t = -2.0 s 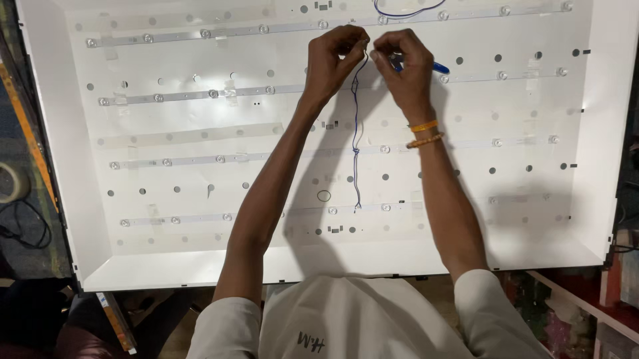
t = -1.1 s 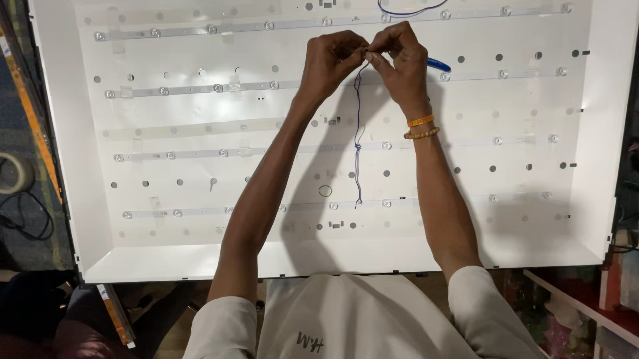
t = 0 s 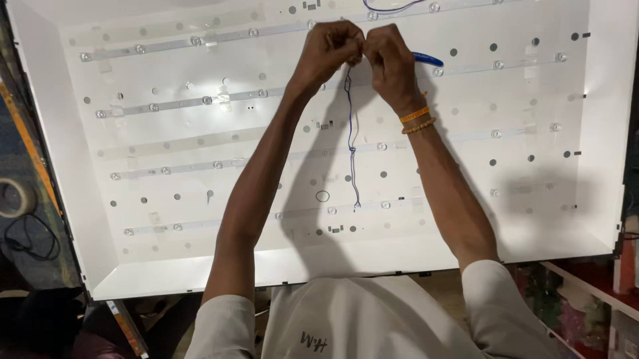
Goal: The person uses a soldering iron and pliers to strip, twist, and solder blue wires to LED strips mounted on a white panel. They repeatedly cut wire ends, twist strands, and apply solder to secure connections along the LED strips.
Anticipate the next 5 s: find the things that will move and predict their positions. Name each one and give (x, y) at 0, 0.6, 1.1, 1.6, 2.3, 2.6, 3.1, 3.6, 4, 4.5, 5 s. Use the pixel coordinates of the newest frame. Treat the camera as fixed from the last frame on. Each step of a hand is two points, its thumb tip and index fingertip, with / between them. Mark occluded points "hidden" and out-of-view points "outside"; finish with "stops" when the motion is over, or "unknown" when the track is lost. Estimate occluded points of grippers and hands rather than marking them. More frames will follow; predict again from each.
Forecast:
blue-handled cutting pliers: (419, 60) (419, 60) (419, 60) (398, 55) (422, 46) (386, 61) (384, 61) (384, 61) (374, 56) (382, 57) (398, 89)
left hand: (357, 45)/(358, 50) (360, 42)/(354, 49) (348, 41)/(350, 39) (350, 39)/(353, 37) (359, 39)/(363, 39) (364, 42)/(369, 39) (367, 43)/(370, 39) (368, 39)/(370, 41) (361, 28)/(363, 38) (356, 32)/(358, 43) (367, 44)/(372, 45)
right hand: (371, 49)/(371, 51) (365, 41)/(366, 39) (375, 40)/(373, 44) (387, 73)/(404, 37) (421, 47)/(408, 29) (379, 72)/(383, 43) (378, 71)/(383, 44) (375, 70)/(381, 51) (366, 66)/(366, 59) (364, 67)/(368, 65) (381, 102)/(387, 88)

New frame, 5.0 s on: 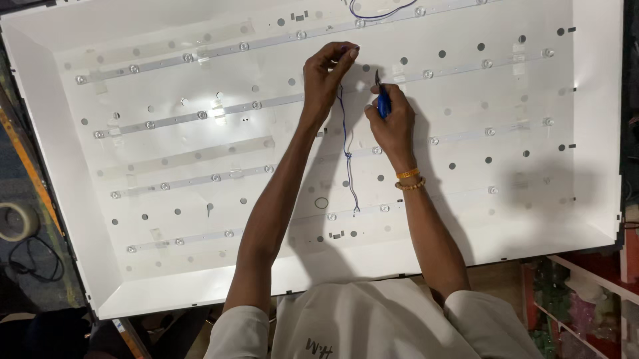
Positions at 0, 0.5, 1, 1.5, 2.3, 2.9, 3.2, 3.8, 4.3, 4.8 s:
blue-handled cutting pliers: (382, 98) (385, 109) (390, 121) (398, 109) (398, 108) (410, 101) (395, 101) (369, 124) stops
left hand: (351, 52)/(356, 52) (343, 49)/(342, 45) (344, 52)/(345, 53) (349, 67)/(334, 45) (359, 85)/(362, 74) (313, 27)/(311, 33) (329, 24)/(326, 34) (333, 26)/(330, 21) (345, 54)/(349, 49) (341, 62)/(343, 59)
right hand: (369, 108)/(374, 93) (384, 121)/(391, 80) (379, 128)/(386, 94) (379, 118)/(394, 86) (397, 117)/(400, 79) (398, 111)/(409, 76) (384, 112)/(393, 78) (359, 132)/(368, 108) (362, 59)/(364, 43) (362, 56)/(360, 58)

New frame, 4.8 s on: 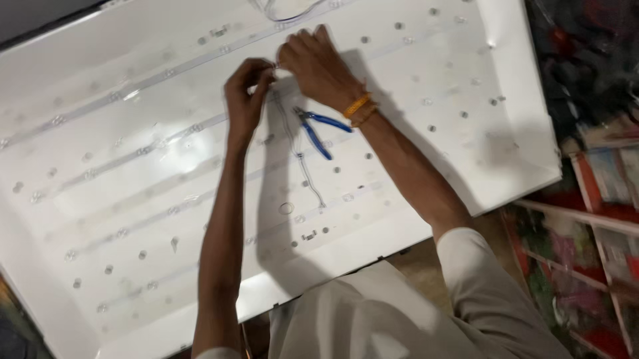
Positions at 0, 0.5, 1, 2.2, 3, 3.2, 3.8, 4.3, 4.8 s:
gray soldering iron: hidden hidden hidden (318, 97) (319, 98) (319, 98) (315, 84) (313, 89) (385, 72)
left hand: (269, 70)/(270, 67) (250, 76)/(252, 76) (262, 69)/(265, 66) (276, 65)/(282, 68) (276, 65)/(283, 69) (276, 65)/(281, 69) (285, 78)/(286, 81) (293, 72)/(291, 83) (273, 71)/(276, 79)
right hand: (287, 60)/(286, 62) outside (585, 39)/(595, 28) (298, 83)/(302, 75) (301, 84)/(301, 78) (302, 83)/(304, 76) (292, 73)/(290, 64) (294, 77)/(292, 68) (364, 45)/(366, 38)

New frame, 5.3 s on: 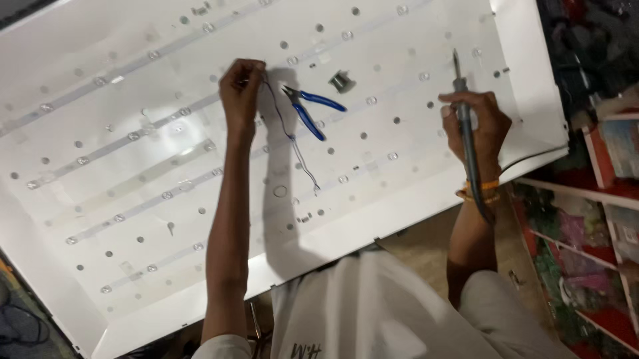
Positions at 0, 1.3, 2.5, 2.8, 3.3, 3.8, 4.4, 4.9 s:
gray soldering iron: (466, 130) outside hidden hidden hidden hidden hidden hidden
knotted blue and white wire: (284, 124) (292, 119) (269, 113) (289, 130) stops
long blue and white wire: (270, 2) (270, 2) outside outside (222, 60) (234, 81) (230, 81) (229, 82)
left hand: (260, 67)/(263, 71) (238, 87)/(240, 90) (236, 105)/(238, 104) (226, 109)/(225, 104) (271, 168)/(265, 161) (286, 171)/(283, 165) (291, 180)/(289, 173) (297, 187)/(297, 179)
right hand: (444, 107)/(453, 99) outside outside (273, 18)/outside (298, 160)/(296, 152) (296, 167)/(295, 161) (302, 175)/(305, 166) (309, 179)/(323, 184)

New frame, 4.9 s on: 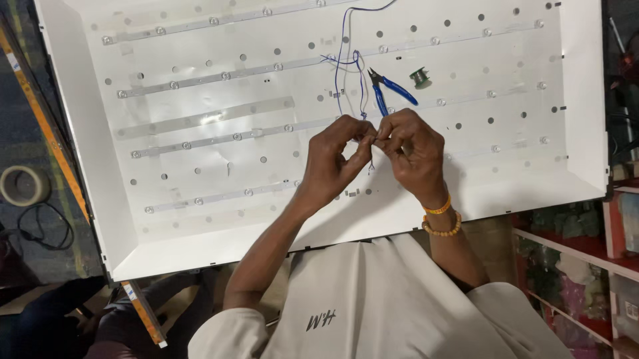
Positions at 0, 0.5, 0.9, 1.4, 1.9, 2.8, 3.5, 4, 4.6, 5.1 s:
long blue and white wire: (347, 14) (345, 14) (348, 14) (346, 15) (345, 16) (369, 16) (336, 30) (325, 51) stops
left hand: (368, 142)/(370, 133) (367, 125)/(365, 127) (367, 124)/(360, 125) (361, 113)/(356, 122) (358, 118)/(363, 107) (364, 130)/(365, 131) (352, 129)/(354, 129) (359, 117)/(363, 122) (365, 111)/(369, 115) (369, 112)/(371, 118)
right hand: (377, 140)/(394, 146) (379, 129)/(382, 131) (371, 124)/(375, 118) (367, 113)/(373, 111) (393, 107)/(398, 107) (568, 114)/(588, 98) outside (397, 144)/(409, 132) (389, 140)/(396, 130) (393, 140)/(399, 132)

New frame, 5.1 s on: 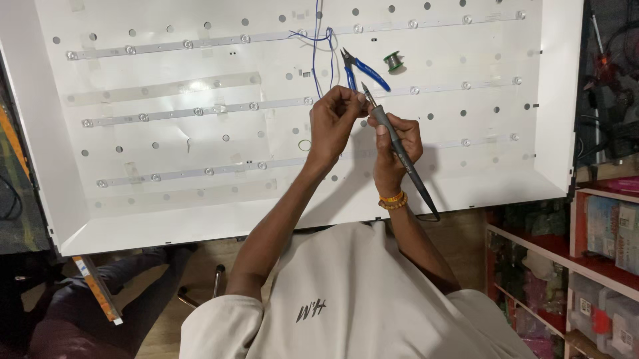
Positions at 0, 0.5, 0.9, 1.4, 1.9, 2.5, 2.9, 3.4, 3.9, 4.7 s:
gray soldering iron: (398, 148) (407, 121) (397, 130) (416, 126) (547, 178) (559, 196) (411, 160) (408, 159) (408, 161) (406, 141)
long blue and white wire: (318, 20) (321, 18) (326, 20) (338, 20) (337, 12) (338, 5) (327, 24) (325, 29) (325, 32) (327, 24)
left hand: (360, 94)/(362, 101) (363, 102)/(360, 108) (365, 110)/(361, 113) (371, 113)/(363, 119) (348, 109)/(352, 105) (362, 111)/(360, 110) (364, 106)/(363, 107) (366, 109)/(363, 109) (367, 108)/(361, 110) (373, 118)/(368, 118)
right hand: (382, 126)/(389, 118) (385, 103)/(390, 96) (376, 107)/(380, 98) (400, 97)/(410, 86) (532, 156)/(542, 147) (553, 186)/(549, 173) (396, 137)/(406, 130) (389, 137)/(396, 131) (390, 137)/(395, 133) (385, 118)/(392, 109)

